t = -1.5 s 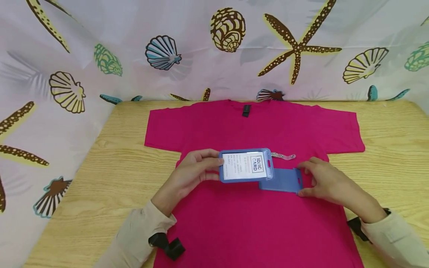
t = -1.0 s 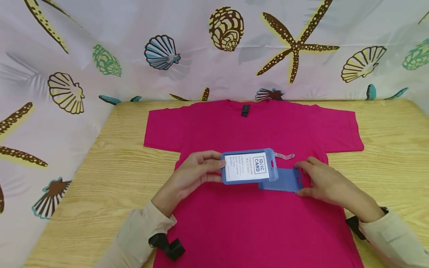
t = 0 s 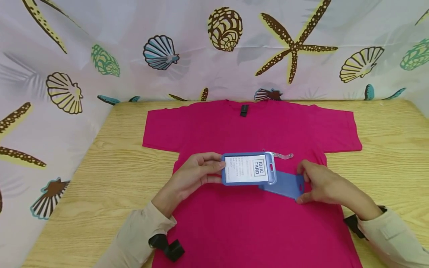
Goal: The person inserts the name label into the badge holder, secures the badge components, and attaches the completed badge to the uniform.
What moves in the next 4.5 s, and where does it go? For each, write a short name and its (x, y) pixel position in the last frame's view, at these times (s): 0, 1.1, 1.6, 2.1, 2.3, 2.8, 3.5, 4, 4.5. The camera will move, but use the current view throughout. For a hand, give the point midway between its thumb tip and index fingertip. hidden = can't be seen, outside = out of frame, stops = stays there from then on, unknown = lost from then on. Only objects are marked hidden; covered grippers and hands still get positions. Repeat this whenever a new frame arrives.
blue badge holder with ID card: (249, 168) (238, 156) (237, 156) (238, 155) (239, 156) (241, 158) (239, 158) (239, 159) (240, 161)
blue badge holder back cover: (284, 185) (285, 166) (288, 166) (287, 166) (287, 165) (289, 162) (296, 151) (290, 157) (284, 159)
left hand: (214, 160) (203, 151) (203, 151) (204, 150) (204, 151) (205, 153) (204, 152) (205, 153) (207, 154)
right hand: (278, 182) (283, 162) (284, 159) (283, 159) (284, 159) (286, 155) (295, 146) (291, 150) (286, 153)

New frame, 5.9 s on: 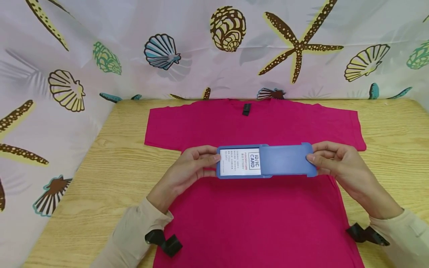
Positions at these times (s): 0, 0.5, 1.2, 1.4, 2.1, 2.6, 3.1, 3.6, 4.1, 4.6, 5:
blue badge holder with ID card: (243, 162) (242, 162) (245, 165) (244, 166) (245, 166) (246, 166) (245, 169) (245, 168) (245, 170) (245, 175) (246, 176)
blue badge holder back cover: (288, 160) (288, 160) (285, 163) (283, 165) (282, 166) (281, 166) (279, 170) (278, 169) (276, 172) (272, 176) (270, 177)
left hand: (210, 153) (210, 154) (212, 157) (212, 158) (212, 157) (214, 158) (213, 159) (213, 159) (214, 161) (216, 164) (216, 165)
right hand: (288, 154) (288, 154) (284, 157) (283, 158) (282, 158) (281, 159) (279, 163) (282, 162) (280, 167) (276, 170) (274, 171)

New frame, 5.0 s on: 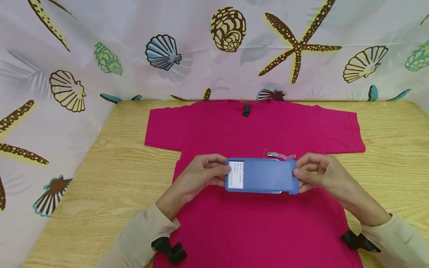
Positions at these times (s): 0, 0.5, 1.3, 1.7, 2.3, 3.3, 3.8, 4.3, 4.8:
blue badge holder with ID card: (247, 175) (249, 174) (253, 175) (254, 177) (260, 183) (263, 185) (264, 186) (263, 183) (261, 179)
blue badge holder back cover: (271, 176) (272, 174) (270, 176) (270, 178) (267, 183) (265, 185) (265, 186) (264, 183) (262, 179)
left hand: (217, 165) (219, 163) (222, 165) (223, 168) (225, 173) (226, 176) (226, 177) (227, 173) (225, 169)
right hand: (275, 170) (275, 168) (275, 170) (275, 171) (273, 176) (271, 178) (270, 179) (268, 176) (269, 171)

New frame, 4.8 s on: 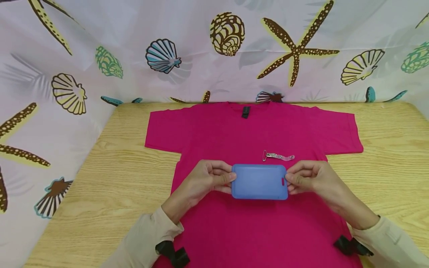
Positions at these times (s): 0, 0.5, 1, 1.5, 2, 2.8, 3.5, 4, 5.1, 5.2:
blue badge holder with ID card: (259, 182) (254, 176) (250, 170) (245, 162) stops
blue badge holder back cover: (260, 182) (255, 176) (251, 170) (246, 162) stops
left hand: (223, 172) (219, 166) (215, 162) (210, 156) stops
right hand: (267, 174) (272, 170) (274, 167) (271, 165) (265, 158) (261, 153) (258, 155) (257, 154) (259, 153) (258, 151)

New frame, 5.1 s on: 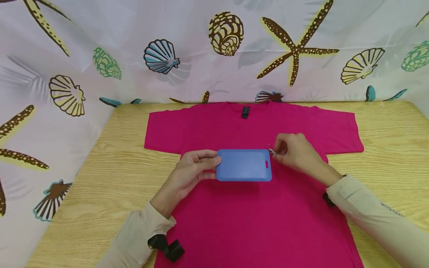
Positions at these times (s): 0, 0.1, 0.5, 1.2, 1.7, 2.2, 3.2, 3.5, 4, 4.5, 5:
blue badge holder with ID card: (244, 165) (244, 165) (244, 165) (244, 165) (243, 164) (243, 162) (244, 162) (247, 164) (251, 166) (264, 176) (260, 181)
blue badge holder back cover: (245, 165) (245, 165) (245, 165) (245, 165) (244, 164) (244, 162) (245, 162) (247, 164) (251, 166) (264, 176) (260, 181)
metal badge clip with clear strap: (273, 152) (273, 150) (274, 145) (278, 147) (278, 144) (284, 146) (276, 152) (266, 159) (254, 165) (250, 167) (245, 171)
left hand: (210, 157) (210, 157) (209, 157) (210, 157) (209, 157) (209, 156) (210, 157) (211, 159) (217, 166) (223, 167) (232, 174)
right hand: (259, 153) (258, 151) (258, 147) (258, 143) (258, 140) (268, 139) (259, 151) (250, 157) (243, 159) (241, 159) (239, 164)

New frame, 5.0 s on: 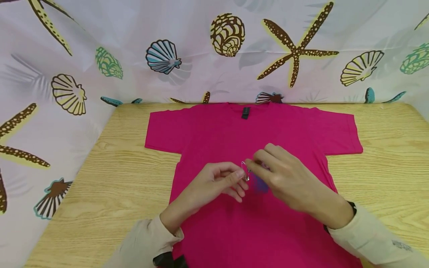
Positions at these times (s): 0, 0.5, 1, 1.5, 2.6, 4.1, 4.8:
blue badge holder with ID card: (261, 180) (258, 181) (259, 179) (258, 169) (261, 175) (260, 189) (265, 193)
blue badge holder back cover: (261, 180) (258, 181) (259, 179) (258, 169) (261, 175) (260, 189) (265, 193)
metal badge clip with clear strap: (246, 170) (244, 172) (246, 168) (249, 162) (250, 173) (250, 178) (248, 183)
left hand: (232, 174) (231, 173) (228, 170) (225, 167) (231, 173) stops
right hand: (239, 164) (237, 166) (238, 163) (253, 158) (250, 164) (243, 169) (245, 183)

